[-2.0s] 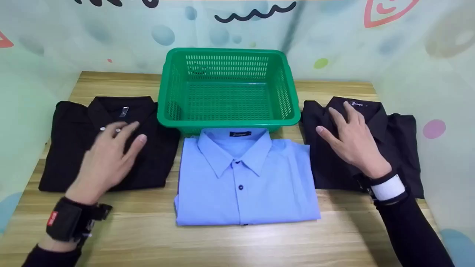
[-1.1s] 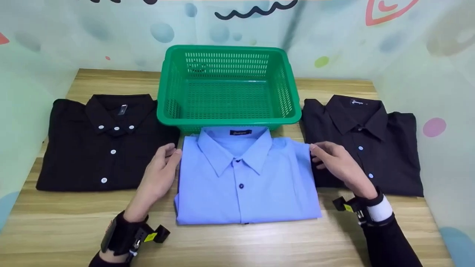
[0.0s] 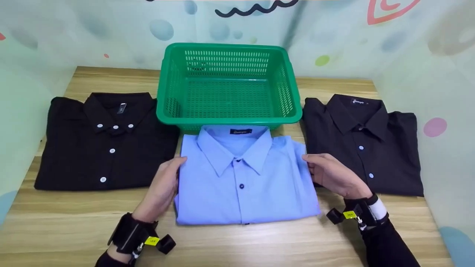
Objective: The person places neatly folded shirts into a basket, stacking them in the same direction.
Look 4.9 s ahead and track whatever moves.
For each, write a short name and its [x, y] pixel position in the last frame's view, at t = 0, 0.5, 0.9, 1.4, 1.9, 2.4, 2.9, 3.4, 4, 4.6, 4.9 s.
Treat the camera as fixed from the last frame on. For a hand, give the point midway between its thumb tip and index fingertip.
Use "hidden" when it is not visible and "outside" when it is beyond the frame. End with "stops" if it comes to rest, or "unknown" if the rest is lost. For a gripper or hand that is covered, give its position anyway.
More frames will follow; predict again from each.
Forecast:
light blue folded shirt: [243, 179] [244, 179] [243, 181] [246, 188] [246, 189] [246, 189] [246, 189] [243, 177] [243, 154] [240, 133] [240, 123]
left hand: [187, 156] [192, 153] [194, 155] [204, 163] [204, 164] [203, 165] [201, 163] [195, 153] [193, 130] [190, 107] [190, 97]
right hand: [302, 157] [298, 156] [290, 154] [282, 162] [284, 165] [284, 167] [287, 166] [287, 154] [290, 133] [287, 112] [285, 104]

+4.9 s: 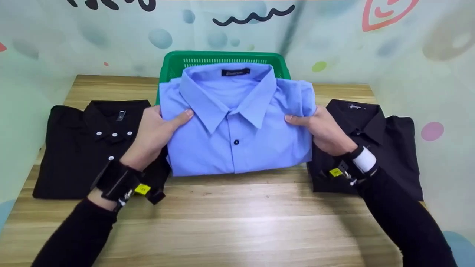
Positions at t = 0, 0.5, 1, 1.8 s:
light blue folded shirt: [237, 130] [237, 105] [229, 91] [227, 95]
left hand: [188, 105] [188, 77] [185, 60] [181, 65]
right hand: [282, 110] [282, 89] [274, 80] [266, 77]

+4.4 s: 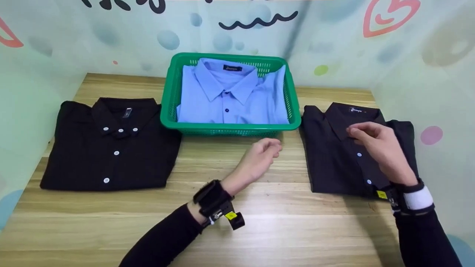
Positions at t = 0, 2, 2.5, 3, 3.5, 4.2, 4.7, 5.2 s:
black folded shirt with blue buttons: [359, 154] [355, 153] [349, 159] [345, 176] [346, 176] [345, 175] [340, 175] [340, 175]
left hand: [279, 139] [309, 157] [317, 171] [325, 198] [296, 151] [304, 152] stops
right hand: [349, 124] [392, 144] [386, 150] [387, 157] [389, 150] [374, 154] [367, 155] [364, 159]

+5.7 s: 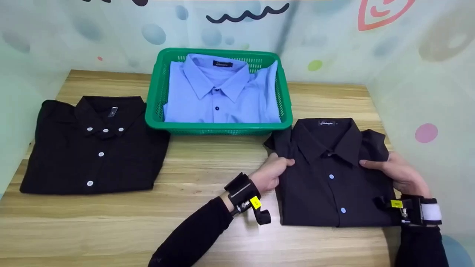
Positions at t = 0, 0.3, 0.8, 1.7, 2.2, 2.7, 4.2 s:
black folded shirt with blue buttons: [332, 176] [332, 176] [336, 177] [340, 172] [338, 163] [330, 154] [270, 143]
left hand: [290, 155] [290, 155] [293, 152] [307, 149] [303, 137] [292, 126] [221, 115]
right hand: [359, 158] [362, 157] [366, 159] [370, 156] [374, 142] [371, 135] [316, 122]

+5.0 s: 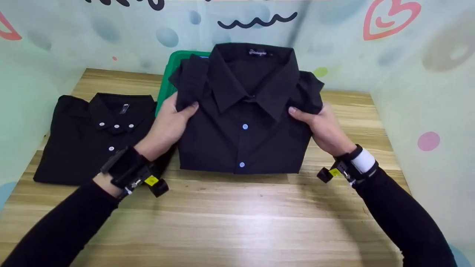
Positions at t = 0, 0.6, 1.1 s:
black folded shirt with blue buttons: [246, 119] [233, 113] [229, 106]
left hand: [197, 91] [187, 85] [188, 73]
right hand: [288, 100] [271, 98] [271, 92]

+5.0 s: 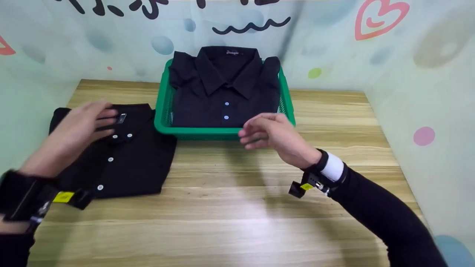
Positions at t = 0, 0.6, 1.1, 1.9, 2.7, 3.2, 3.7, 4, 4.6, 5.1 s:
black folded shirt with white collar buttons: [109, 154] [109, 154] [109, 154] hidden [109, 175] [112, 175] [123, 178] [129, 186] [127, 186] [125, 191]
left hand: [106, 95] [54, 122] [39, 137] unknown
right hand: [246, 119] [220, 148] [184, 157] [151, 185] [171, 178] [177, 168] [172, 170] [166, 179] [173, 173] [171, 181]

